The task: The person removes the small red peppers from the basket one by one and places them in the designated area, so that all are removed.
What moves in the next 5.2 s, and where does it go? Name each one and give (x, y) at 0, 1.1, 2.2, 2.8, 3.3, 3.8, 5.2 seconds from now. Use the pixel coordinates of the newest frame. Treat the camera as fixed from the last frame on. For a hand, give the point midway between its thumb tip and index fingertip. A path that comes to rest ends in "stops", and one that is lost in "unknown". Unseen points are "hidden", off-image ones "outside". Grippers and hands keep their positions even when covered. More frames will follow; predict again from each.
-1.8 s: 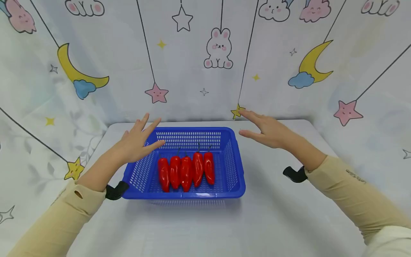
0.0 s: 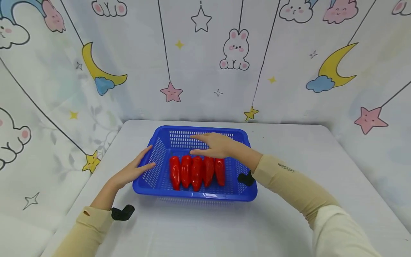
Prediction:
small red pepper: (175, 172) (175, 172) (175, 172) (170, 175) (171, 172) (173, 164) (189, 153)
left hand: (153, 155) (151, 161) stops
right hand: (192, 146) (177, 165) (168, 178) (165, 175) (168, 172) (169, 163) (185, 152)

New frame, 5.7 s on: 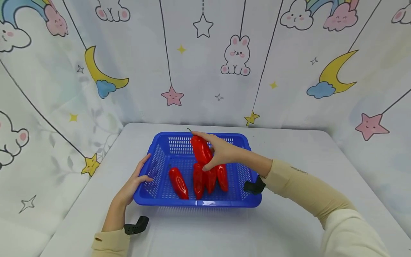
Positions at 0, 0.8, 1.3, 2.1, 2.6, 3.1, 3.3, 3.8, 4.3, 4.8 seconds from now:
small red pepper: (202, 152) (225, 151) (241, 150) (261, 149) (269, 150) (270, 152) (271, 153) (271, 155) (268, 160) (266, 166)
right hand: (198, 150) (222, 147) (238, 145) (261, 143) (269, 144) (271, 147) (271, 148) (270, 150) (268, 156) (266, 162)

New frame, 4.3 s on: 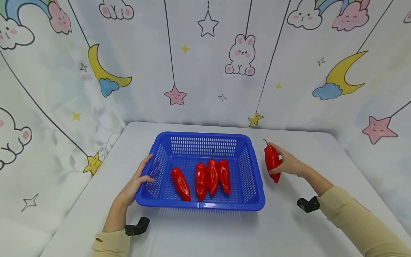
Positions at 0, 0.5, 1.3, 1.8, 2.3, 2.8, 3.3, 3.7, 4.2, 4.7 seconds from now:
small red pepper: (272, 163) (271, 169) stops
right hand: (272, 158) (269, 164) (269, 167) (269, 165) (274, 159) (270, 147) (258, 141) (248, 139) (235, 136) (221, 137)

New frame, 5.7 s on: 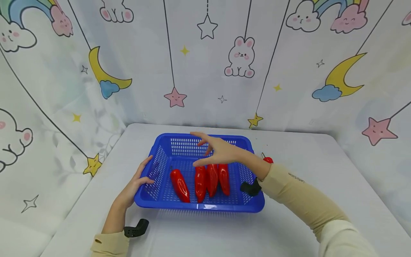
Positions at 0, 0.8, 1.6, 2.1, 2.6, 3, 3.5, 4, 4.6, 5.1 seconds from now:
small red pepper: (180, 186) (180, 186) (180, 186) (180, 186) (180, 186) (179, 187) (181, 186) (182, 181) (188, 172) (196, 164)
right hand: (193, 149) (177, 160) (173, 173) (172, 180) (171, 186) (171, 187) (173, 186) (174, 181) (179, 171) (188, 162)

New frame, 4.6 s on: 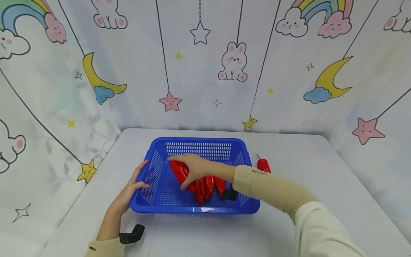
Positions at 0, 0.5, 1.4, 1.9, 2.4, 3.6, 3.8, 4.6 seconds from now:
small red pepper: (183, 175) (191, 167) (212, 160) (225, 159) (237, 158) (265, 156) (269, 156) (278, 159)
right hand: (174, 174) (184, 165) (206, 157) (218, 154) (231, 152) (261, 150) (266, 150) (274, 154)

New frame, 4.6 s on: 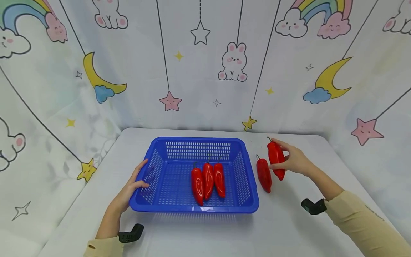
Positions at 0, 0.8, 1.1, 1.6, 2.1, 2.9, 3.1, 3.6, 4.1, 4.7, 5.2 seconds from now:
small red pepper: (277, 159) (276, 164) (275, 166) (275, 169) (276, 172) (275, 174) stops
right hand: (274, 154) (273, 158) (273, 160) (272, 163) (274, 167) (273, 168) (273, 168) (272, 169) (272, 168) (278, 165) (279, 159)

